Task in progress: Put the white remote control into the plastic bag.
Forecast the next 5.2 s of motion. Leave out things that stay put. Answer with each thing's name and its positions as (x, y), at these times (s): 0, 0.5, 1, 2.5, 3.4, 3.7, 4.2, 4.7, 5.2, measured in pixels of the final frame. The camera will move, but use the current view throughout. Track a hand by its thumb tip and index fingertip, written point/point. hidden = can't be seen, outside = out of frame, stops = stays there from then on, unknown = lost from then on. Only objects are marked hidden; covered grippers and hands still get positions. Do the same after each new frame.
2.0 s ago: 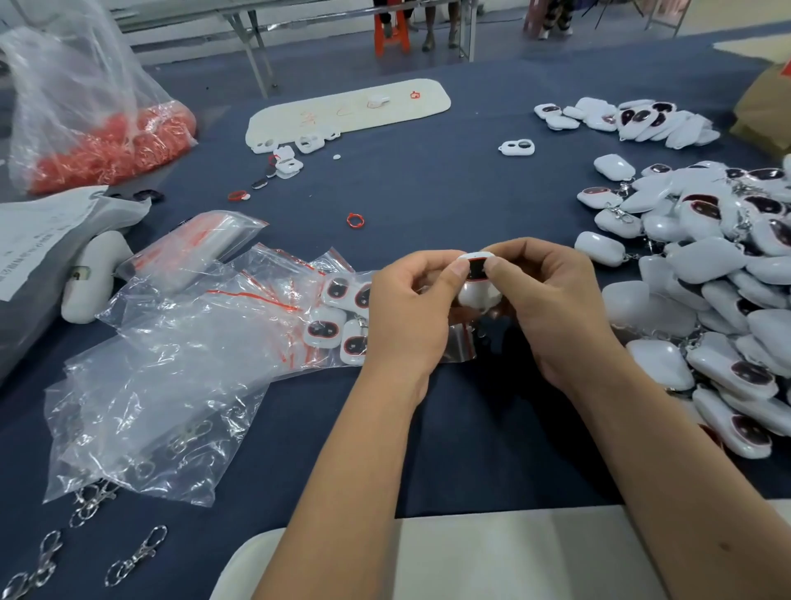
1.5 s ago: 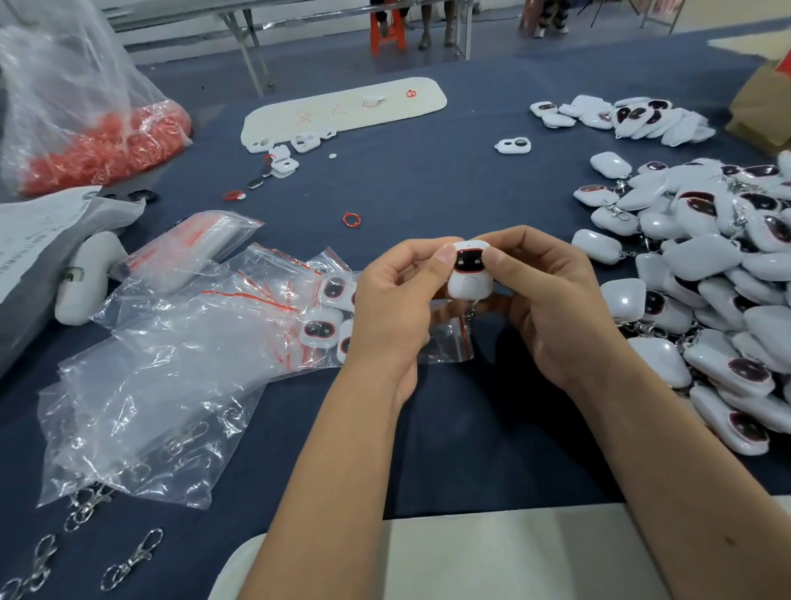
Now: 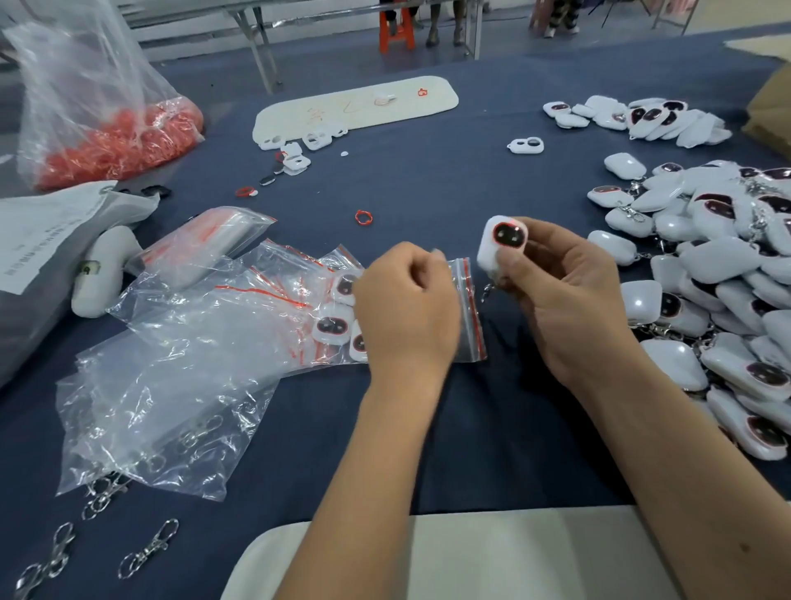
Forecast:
white keychain remote control: (502, 245) (544, 222) (480, 258) hidden hidden hidden hidden hidden hidden
white keychain remote control: (640, 302) (640, 302) (640, 302) (640, 302) (548, 284) (526, 254) (505, 257) (487, 263) (495, 269)
clear zip bag of remotes: (358, 315) (385, 314) (371, 315) (404, 301) (369, 305) stops
left hand: (427, 256)/(438, 283) (462, 299)/(463, 284) (439, 277)/(446, 274) (426, 272)/(402, 257) (482, 308)/(487, 291) (501, 296)/(510, 280) (492, 264)/(486, 266) (477, 255)/(482, 272) (482, 260)/(487, 280)
right hand: (499, 249)/(499, 229) (542, 233)/(534, 226) (469, 272)/(468, 274) (519, 247)/(513, 259) (553, 301)/(541, 252) (538, 250)/(531, 237) (506, 257)/(512, 239) (502, 251)/(495, 245) (503, 253)/(497, 254)

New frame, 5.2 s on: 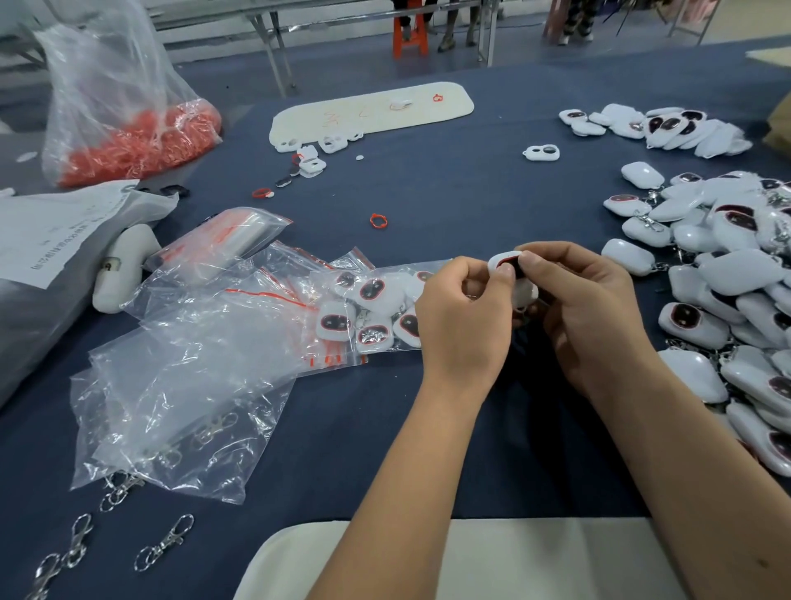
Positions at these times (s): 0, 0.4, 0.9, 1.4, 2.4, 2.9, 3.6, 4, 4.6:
white keychain remote control: (514, 276) (513, 281) (527, 283) (498, 275) (495, 279) (497, 280) (502, 266) (547, 249) (474, 271)
clear zip bag of remotes: (393, 308) (393, 308) (393, 308) (393, 308) (393, 308) (393, 308) (393, 308) (373, 306) (373, 305)
left hand: (498, 266)/(503, 287) (490, 271)/(496, 294) (508, 272)/(513, 290) (481, 265)/(486, 288) (480, 270)/(486, 292) (478, 273)/(487, 292) (437, 274)/(440, 289) (438, 292)/(440, 299) (459, 268)/(464, 277)
right hand: (520, 259)/(514, 260) (518, 260)/(504, 269) (538, 242)/(508, 265) (508, 271)/(485, 259) (500, 269)/(487, 278) (501, 267)/(486, 277) (499, 263)/(495, 254) (539, 248)/(538, 259) (466, 277)/(453, 296)

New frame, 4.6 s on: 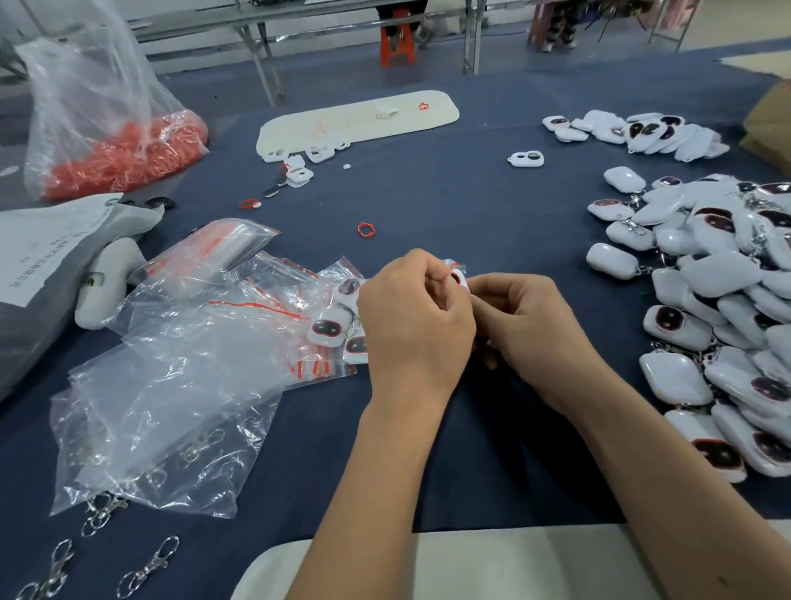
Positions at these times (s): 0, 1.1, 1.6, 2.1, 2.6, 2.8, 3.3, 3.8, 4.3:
white keychain remote control: (612, 261) (598, 255) (491, 276) (478, 289) (473, 287) (476, 287) (535, 255) (522, 252) (511, 260)
left hand: (445, 276)/(450, 285) (493, 314)/(498, 321) (473, 277)/(477, 284) (453, 268)/(461, 276) (460, 278)/(463, 273) (465, 276)/(469, 275) (475, 266)/(481, 283) (479, 287)/(477, 303) (449, 302)/(442, 300)
right hand: (453, 285)/(440, 305) (555, 300)/(571, 249) (506, 266)/(486, 270) (491, 271)/(473, 284) (488, 272)/(471, 273) (486, 271)/(474, 275) (540, 244)/(525, 258) (515, 267)/(517, 245) (510, 270)/(509, 252)

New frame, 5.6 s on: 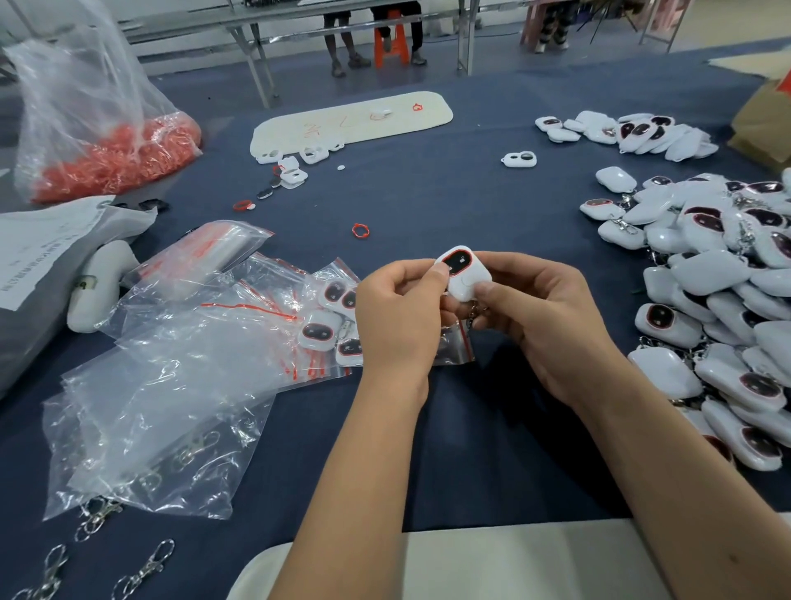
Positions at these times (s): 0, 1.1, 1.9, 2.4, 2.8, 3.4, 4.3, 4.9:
white keychain remote control: (463, 272) (477, 272) (475, 272) (471, 280) (585, 179) hidden hidden hidden
white keychain remote control: hidden hidden hidden hidden hidden hidden (491, 282) (477, 298)
left hand: (436, 272)/(447, 271) (461, 265)/(466, 267) (459, 264)/(461, 268) (451, 274)/(457, 273) (552, 181)/(567, 177) (739, 123)/(751, 132) (490, 290)/(480, 282) (455, 284)/(465, 280)
right hand: (478, 287)/(462, 257) (483, 294)/(473, 273) (483, 292)/(472, 274) (473, 296)/(470, 281) (575, 193)/(569, 188) outside (497, 267)/(486, 280) (488, 280)/(475, 290)

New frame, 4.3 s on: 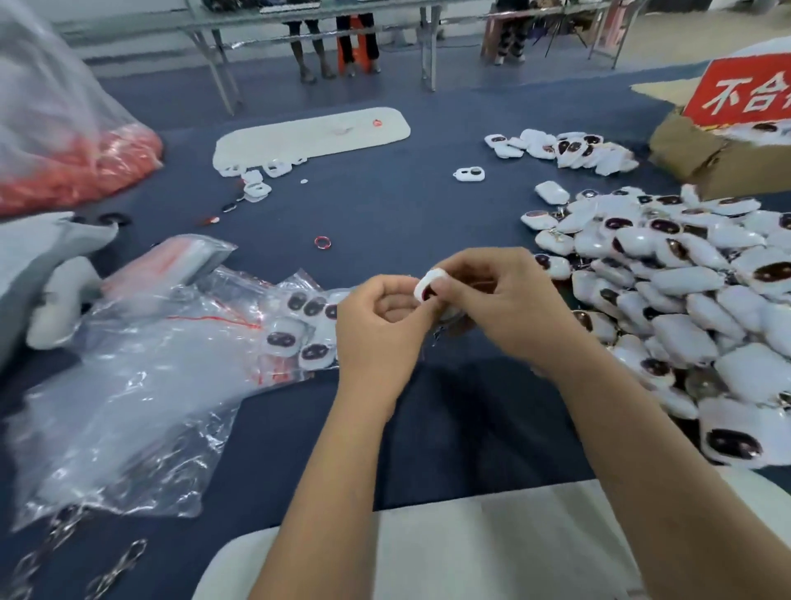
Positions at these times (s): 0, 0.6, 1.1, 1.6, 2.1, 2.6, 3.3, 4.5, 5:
white keychain remote control: (435, 289) (425, 304) (421, 303) (425, 302) (422, 301) (427, 296) hidden hidden hidden
clear zip bag of remotes: (324, 329) (324, 329) (324, 329) (324, 329) (324, 329) (324, 329) (344, 329) (344, 353) (362, 338)
left hand: (435, 297)/(426, 290) (406, 292)/(415, 288) (406, 293)/(414, 289) (411, 294)/(421, 287) (407, 296)/(415, 290) (409, 287)/(414, 284) (408, 290)/(408, 298) (411, 295)/(414, 296) (371, 280)/(379, 284)
right hand: (439, 277)/(429, 289) (434, 288)/(422, 298) (433, 289)/(417, 292) (431, 291)/(420, 298) (418, 312)/(417, 294) (419, 305)/(420, 289) (422, 302)/(406, 313) (421, 315)/(409, 337) (428, 292)/(421, 298)

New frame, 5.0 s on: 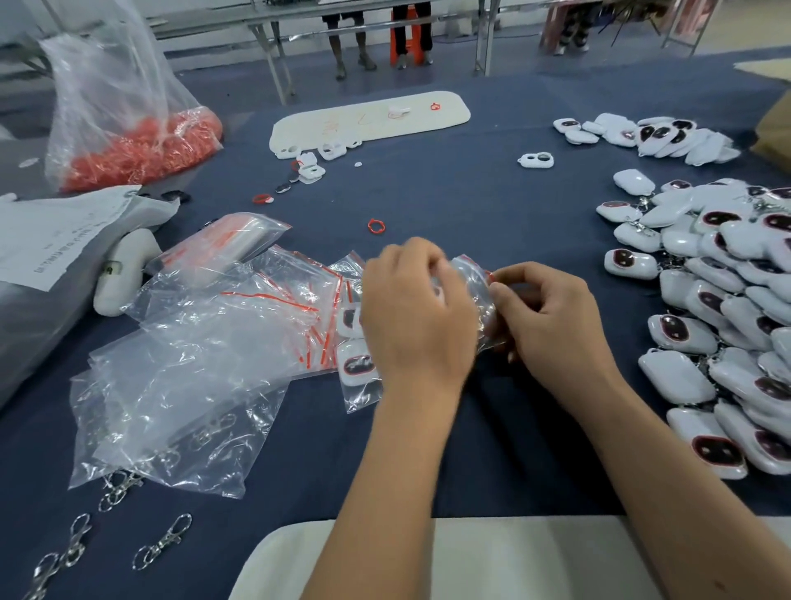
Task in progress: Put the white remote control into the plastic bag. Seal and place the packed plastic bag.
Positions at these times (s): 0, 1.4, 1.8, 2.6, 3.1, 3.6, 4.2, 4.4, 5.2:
clear zip bag of remotes: (414, 328) (487, 395) (481, 371) (477, 360) (488, 359) (488, 349) (476, 373) (477, 380) (476, 387)
left hand: (434, 263)/(442, 269) (420, 272)/(416, 316) (429, 278)/(437, 289) (457, 341)/(442, 313) (489, 363)/(470, 310) (474, 324)/(462, 323) (435, 285)/(442, 284) (440, 292)/(441, 300) (464, 294)/(457, 305)
right hand: (494, 282)/(486, 288) (489, 293)/(494, 276) (502, 268)/(500, 272) (506, 262)/(493, 287) (527, 258)/(513, 287) (520, 257)/(508, 288) (498, 262)/(495, 297) (495, 267)/(495, 301) (478, 286)/(478, 298)

